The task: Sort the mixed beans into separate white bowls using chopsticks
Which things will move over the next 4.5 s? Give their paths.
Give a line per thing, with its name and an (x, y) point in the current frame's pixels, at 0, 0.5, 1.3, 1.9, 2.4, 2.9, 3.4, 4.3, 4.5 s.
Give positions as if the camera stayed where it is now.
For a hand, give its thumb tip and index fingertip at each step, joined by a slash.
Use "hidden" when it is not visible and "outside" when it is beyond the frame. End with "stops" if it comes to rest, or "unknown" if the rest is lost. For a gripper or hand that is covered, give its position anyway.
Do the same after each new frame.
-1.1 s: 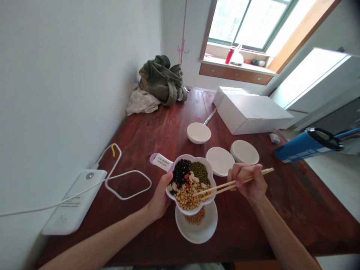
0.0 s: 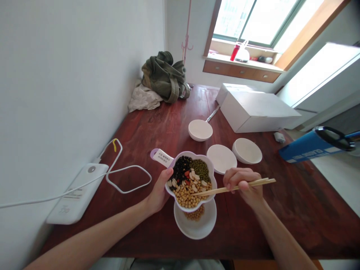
pair of wooden chopsticks: (234, 187) (227, 186) stops
right hand: (242, 189)/(229, 192) (232, 179)/(222, 188) (237, 172)/(228, 185) (237, 175)/(226, 186) (234, 180)/(224, 190) (242, 174)/(229, 186) (239, 182)/(227, 190) (245, 174)/(231, 187) (243, 176)/(230, 186)

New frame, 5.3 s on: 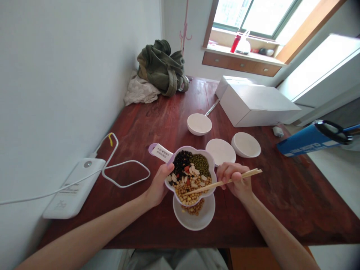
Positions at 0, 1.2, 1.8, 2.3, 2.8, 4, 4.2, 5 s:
lilac flower-shaped bowl of mixed beans: (191, 175) (190, 175) (191, 175) (191, 175) (191, 174) (190, 173) (187, 169) (178, 161)
pair of wooden chopsticks: (224, 182) (225, 180) (228, 182) (226, 181) (226, 184) (250, 209) (255, 214) (213, 202)
left hand: (175, 162)/(188, 163) (175, 161)/(189, 161) (174, 161)/(189, 163) (174, 161)/(189, 163) (174, 160)/(188, 160) (170, 158)/(186, 155) (168, 156)/(183, 153) (158, 151)/(171, 150)
right hand: (236, 177)/(223, 184) (241, 171)/(228, 181) (237, 181)/(225, 186) (237, 175)/(224, 184) (243, 173)/(229, 184) unknown

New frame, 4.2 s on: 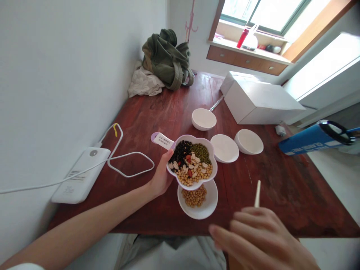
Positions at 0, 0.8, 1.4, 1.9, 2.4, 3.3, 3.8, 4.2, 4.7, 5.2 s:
lilac flower-shaped bowl of mixed beans: (192, 161) (183, 153) (183, 154) (184, 153) (186, 154) (189, 156) (188, 155) (189, 156) (190, 160) (190, 160)
pair of wooden chopsticks: (256, 205) (215, 194) (214, 194) (212, 194) (212, 191) (214, 188) (215, 189) (216, 190) (245, 183) (235, 151)
left hand: (174, 147)/(188, 146) (164, 143)/(177, 143) (164, 143)/(179, 145) (164, 143)/(180, 146) (167, 143)/(178, 142) (169, 143)/(180, 143) (169, 141)/(180, 142) (169, 142)/(178, 142) (171, 146)/(181, 147) (172, 144)/(183, 144)
right hand: (246, 266)/(258, 266) (203, 196)/(197, 199) (202, 197)/(197, 199) (200, 198)/(195, 200) (196, 199)/(194, 194) (196, 196)/(197, 192) unknown

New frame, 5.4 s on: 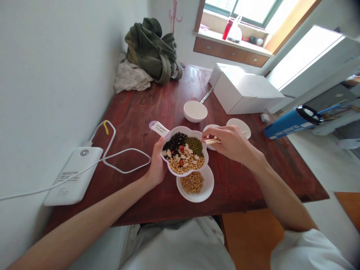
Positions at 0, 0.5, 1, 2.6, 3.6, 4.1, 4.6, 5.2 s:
lilac flower-shaped bowl of mixed beans: (184, 151) (183, 153) (185, 142) (177, 136) (191, 145) (191, 149) (193, 151) (193, 155)
pair of wooden chopsticks: (225, 138) (228, 148) (229, 148) (205, 158) (226, 185) (227, 213) (274, 155) (233, 150)
small white bowl: (213, 137) (213, 137) (213, 137) (213, 137) (205, 164) (192, 183) stops
left hand: (165, 136)/(176, 138) (162, 132)/(178, 136) (165, 138)/(176, 133) (156, 138)/(158, 118) (176, 146)/(179, 132) (174, 140)/(182, 131) (173, 138)/(186, 135) (172, 138)/(189, 138)
right hand: (208, 139)/(203, 140) (210, 151)/(205, 150) (205, 152)/(207, 150) (191, 158)/(187, 155) (210, 182)/(207, 182) (201, 232)/(200, 208) (339, 138)/(297, 146) (263, 132)/(238, 152)

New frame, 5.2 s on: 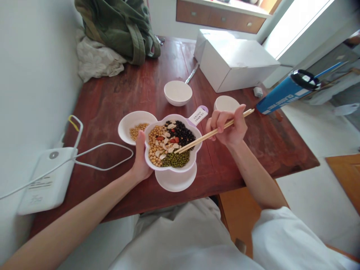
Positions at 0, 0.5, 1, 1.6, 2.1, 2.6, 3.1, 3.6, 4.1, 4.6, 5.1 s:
pair of wooden chopsticks: (215, 132) (220, 134) (211, 138) (210, 137) (207, 138) (211, 139) (209, 141) (212, 138) (213, 137) (215, 129) (215, 134)
left hand: (143, 127)/(169, 124) (146, 127)/(171, 126) (149, 126)/(170, 125) (152, 126)/(169, 124) (153, 127)/(170, 122) (152, 124)/(172, 121) (160, 133)/(171, 126) (154, 129)/(168, 129) (152, 128)/(167, 124) stops
right hand: (246, 106)/(222, 133) (238, 115)/(223, 136) (227, 128)/(213, 137) (225, 125)/(212, 137) (223, 126)/(210, 138) (223, 133)/(208, 138) (222, 133)/(208, 140) (228, 128)/(210, 137) (227, 129)/(212, 137) (218, 138)/(210, 132) (225, 129)/(210, 134)

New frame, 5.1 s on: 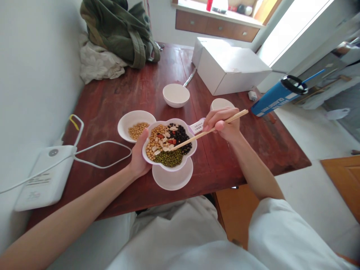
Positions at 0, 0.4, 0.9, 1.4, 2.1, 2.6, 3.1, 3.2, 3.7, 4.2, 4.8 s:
pair of wooden chopsticks: (209, 131) (209, 133) (208, 142) (205, 142) (206, 143) (206, 142) (206, 140) (206, 141) (207, 139) (208, 138) (210, 137)
right hand: (216, 126)/(204, 132) (222, 130)/(210, 131) (210, 149)/(201, 145) (217, 139)/(205, 142) (218, 136)/(207, 144) (212, 140)/(205, 146) (212, 138)/(204, 145) (212, 140)/(205, 147) (217, 132)/(206, 141) (223, 129)/(210, 140) (220, 135)/(208, 141)

